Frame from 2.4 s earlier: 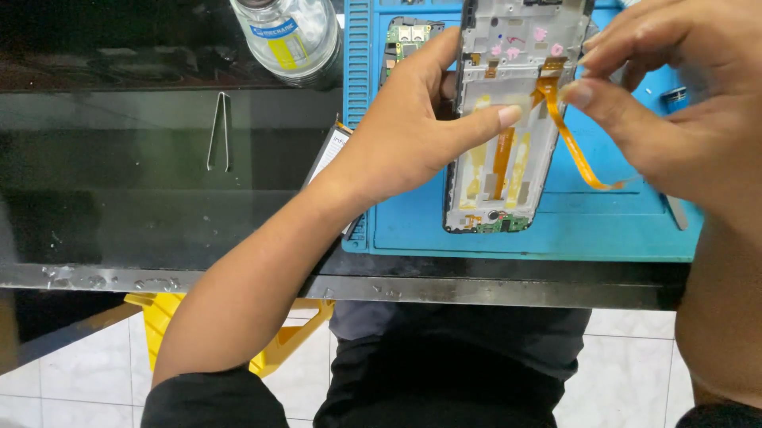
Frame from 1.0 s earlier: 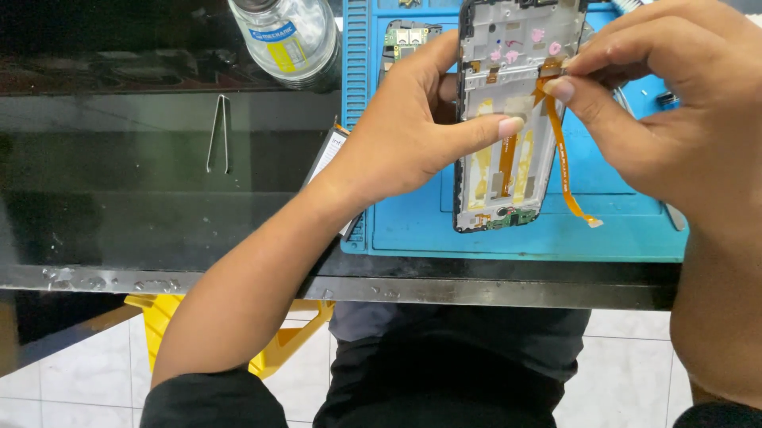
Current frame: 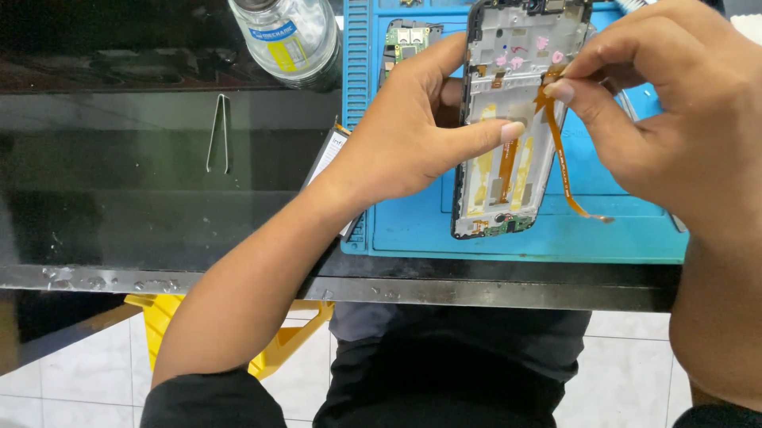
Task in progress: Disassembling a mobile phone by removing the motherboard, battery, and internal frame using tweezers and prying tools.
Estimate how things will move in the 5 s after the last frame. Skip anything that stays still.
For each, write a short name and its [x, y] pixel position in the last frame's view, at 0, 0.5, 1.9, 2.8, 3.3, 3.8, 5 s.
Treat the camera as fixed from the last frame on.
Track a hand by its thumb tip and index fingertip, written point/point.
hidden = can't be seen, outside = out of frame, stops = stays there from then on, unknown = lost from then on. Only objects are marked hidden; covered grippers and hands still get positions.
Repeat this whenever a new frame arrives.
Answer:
phone screen and frame assembly: [519, 115] [523, 118] [551, 103] [580, 94] [601, 91] [604, 87] [630, 133]
long orange flex cable: [562, 160] [576, 160] [574, 162] [598, 177] [584, 159] [585, 167] [569, 200]
small green charging board: [511, 224] [524, 228] [511, 207] hidden hidden hidden hidden
left hand: [515, 126]/[519, 64] [521, 124]/[522, 58] [533, 131]/[536, 72] [535, 137]/[542, 86] [540, 131]/[549, 90] [543, 135]/[546, 94] [531, 129]/[571, 118]
right hand: [557, 76]/[582, 65] [570, 69]/[591, 59] [606, 83]/[637, 54] [632, 83]/[643, 60] [622, 99]/[642, 107] [624, 92]/[619, 103] [664, 139]/[676, 69]

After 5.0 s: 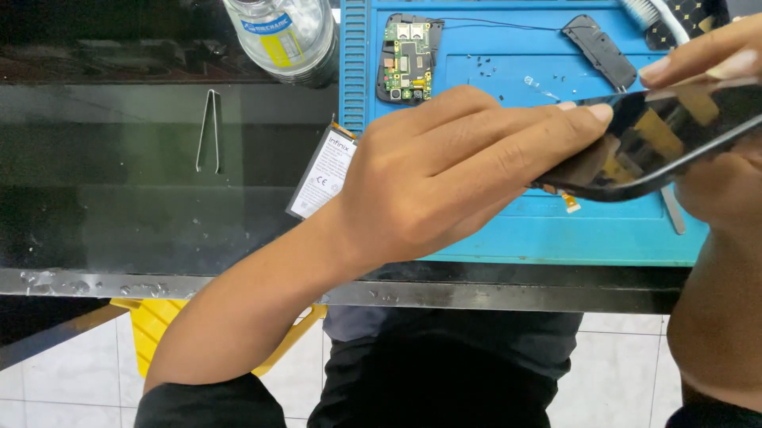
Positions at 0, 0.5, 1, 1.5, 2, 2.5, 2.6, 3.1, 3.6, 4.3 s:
phone screen and frame assembly: [637, 137] [640, 143] [634, 113] [635, 113] [607, 100] [569, 94] [563, 102] [552, 122] [539, 121] [531, 106]
long orange flex cable: [569, 202] [543, 194] [565, 184] [558, 181] [574, 163] [576, 166] [583, 169] [587, 170] [574, 146] [674, 94]
small green charging board: hidden hidden hidden hidden hidden hidden [525, 218] [529, 258] [526, 255] [522, 245]
left hand: [540, 134]/[583, 123] [543, 130]/[587, 121] [519, 111]/[577, 105] [520, 114]/[577, 105] [542, 131]/[569, 94] [543, 131]/[539, 73] [539, 133]/[535, 66] [550, 131]/[553, 75] [539, 125]/[542, 77] [526, 109]/[527, 67]
right hand: [667, 143]/[680, 71] [633, 123]/[711, 77] [640, 97]/[652, 57] [652, 76]/[651, 44] [646, 107]/[644, 112] [636, 113]/[646, 108] [640, 116]/[663, 102] [669, 100]/[684, 86] [654, 72]/[657, 51] [703, 35]/[659, 43]

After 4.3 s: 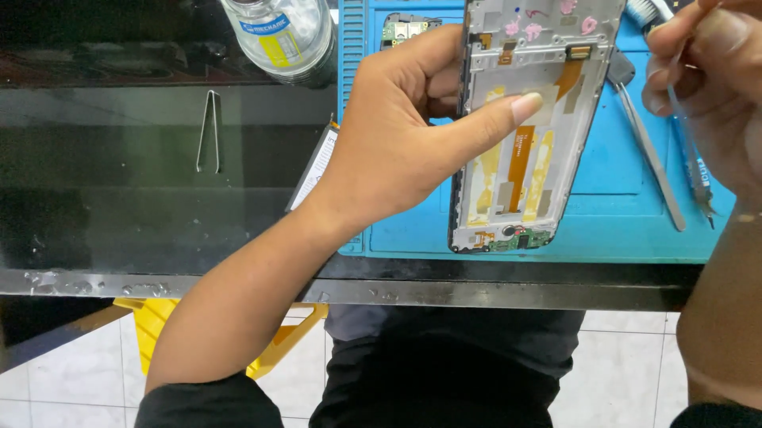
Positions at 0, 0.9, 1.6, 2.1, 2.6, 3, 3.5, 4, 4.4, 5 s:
phone screen and frame assembly: [532, 101] [409, 34] [432, 28] [477, 41] [523, 65] [528, 78] [530, 90] [523, 87] [522, 88] [503, 61]
long orange flex cable: [676, 89] [510, 108] [517, 79] hidden hidden hidden hidden hidden hidden hidden
small green charging board: [524, 240] [473, 73] [485, 97] [524, 152] [527, 204] [527, 235] [545, 258] [536, 226] [542, 235] [544, 193]
left hand: [528, 104]/[527, 63] outside/[276, 15] outside/[331, 21] [443, 6]/outside [485, 63]/[501, 9] [493, 70]/[507, 29] [493, 83]/[511, 34] [499, 82]/[510, 30] [495, 79]/[503, 39] [464, 43]/[460, 23]
right hand: [705, 29]/[661, 38] [533, 36]/[534, 24] [549, 4]/[563, 10] [570, 5]/[556, 4] [644, 14]/outside [625, 49]/outside [633, 35]/outside [602, 29]/outside [605, 32]/outside [588, 70]/outside

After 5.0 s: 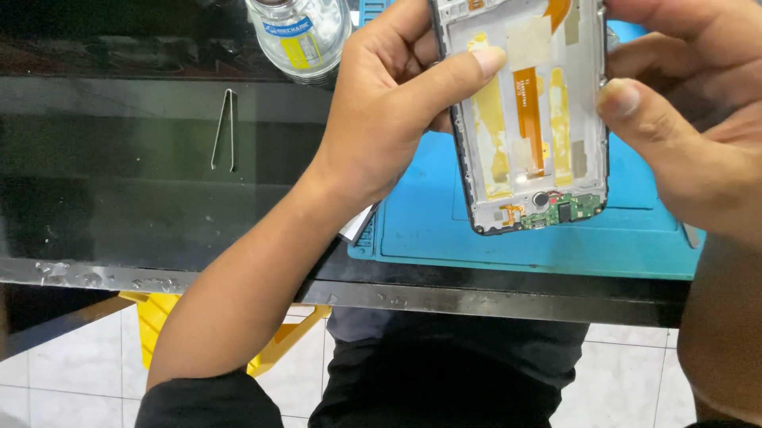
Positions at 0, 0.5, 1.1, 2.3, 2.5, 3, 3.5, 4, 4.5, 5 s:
phone screen and frame assembly: [526, 77] [528, 76] [521, 70] [537, 81] [537, 78] [544, 73] [575, 100] [586, 119] [582, 133] [584, 137]
small green charging board: [563, 212] [567, 214] [549, 205] [580, 234] [583, 231] [578, 211] [570, 229] [559, 244] [552, 249] [555, 258]
left hand: [489, 60]/[486, 39] [492, 65]/[489, 39] [500, 79]/[492, 25] [508, 78]/[503, 36] [510, 73]/[506, 31] [486, 30]/[519, 13] [542, 115]/[566, 76] [560, 149]/[597, 94] [560, 164]/[599, 97] [560, 170]/[598, 111]
right hand: [612, 90]/outside [603, 86]/[613, 6] [592, 84]/[611, 2] [642, 98]/[628, 5] [637, 92]/[631, 5] [622, 81]/outside [614, 74]/[657, 4] [608, 86]/[601, 76] [583, 100]/[606, 93] [580, 106]/[596, 92]

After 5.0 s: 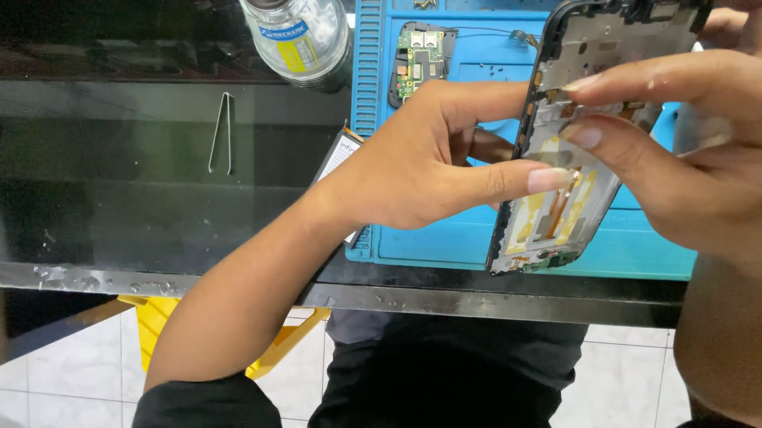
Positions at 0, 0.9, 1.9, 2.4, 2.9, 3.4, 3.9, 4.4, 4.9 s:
phone screen and frame assembly: [580, 140] [556, 79] [503, 44] [523, 48] [516, 51] [516, 55] [525, 50] [529, 55] [541, 48]
small green charging board: [551, 260] [584, 216] [566, 130] [562, 143] [535, 151] [543, 157] [553, 151] [566, 147] [570, 156]
left hand: [555, 173]/[593, 115] [503, 74]/[518, 47] [438, 9]/outside [487, 37]/[498, 21] [482, 38]/[496, 17] [490, 47]/[501, 20] [489, 39]/[503, 28] [494, 48]/[510, 12] [498, 47]/[509, 29]
right hand: [575, 109]/[592, 95] [627, 116]/[607, 64] [555, 167]/[547, 143] [563, 155]/[551, 137] [553, 193]/[545, 139] [564, 177]/[559, 137] [573, 161]/[566, 135] [589, 143]/[580, 123] [591, 170]/[584, 138]

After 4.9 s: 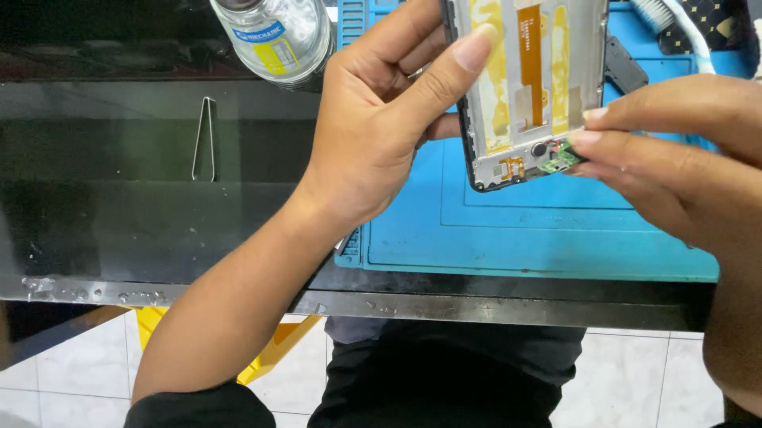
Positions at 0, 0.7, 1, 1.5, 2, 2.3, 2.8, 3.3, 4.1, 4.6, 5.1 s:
phone screen and frame assembly: [527, 48] [512, 43] [486, 39] [511, 41] [586, 104] [589, 137] [587, 196] [588, 211] [587, 194] [588, 195] [595, 179]
small green charging board: [563, 158] [581, 171] [579, 160] [527, 181] hidden hidden hidden hidden hidden hidden hidden
left hand: [480, 48]/[493, 27] [465, 44]/[477, 27] [431, 17]/outside [452, 30]/outside [528, 133]/[544, 76] [542, 145]/[562, 100] [539, 155]/[554, 60] [542, 166]/[564, 67] [538, 173]/[565, 46] [539, 173]/[569, 40] [549, 173]/[597, 42]
right hand: [586, 173]/[578, 139] [611, 171]/[600, 153] [609, 171]/[586, 135] [552, 185]/[544, 166] [671, 114]/[645, 14] [647, 158]/[634, 70] [663, 218]/[617, 94] [693, 263]/[636, 115] [638, 301]/[594, 155] [619, 292]/[591, 164] [591, 262]/[585, 170]

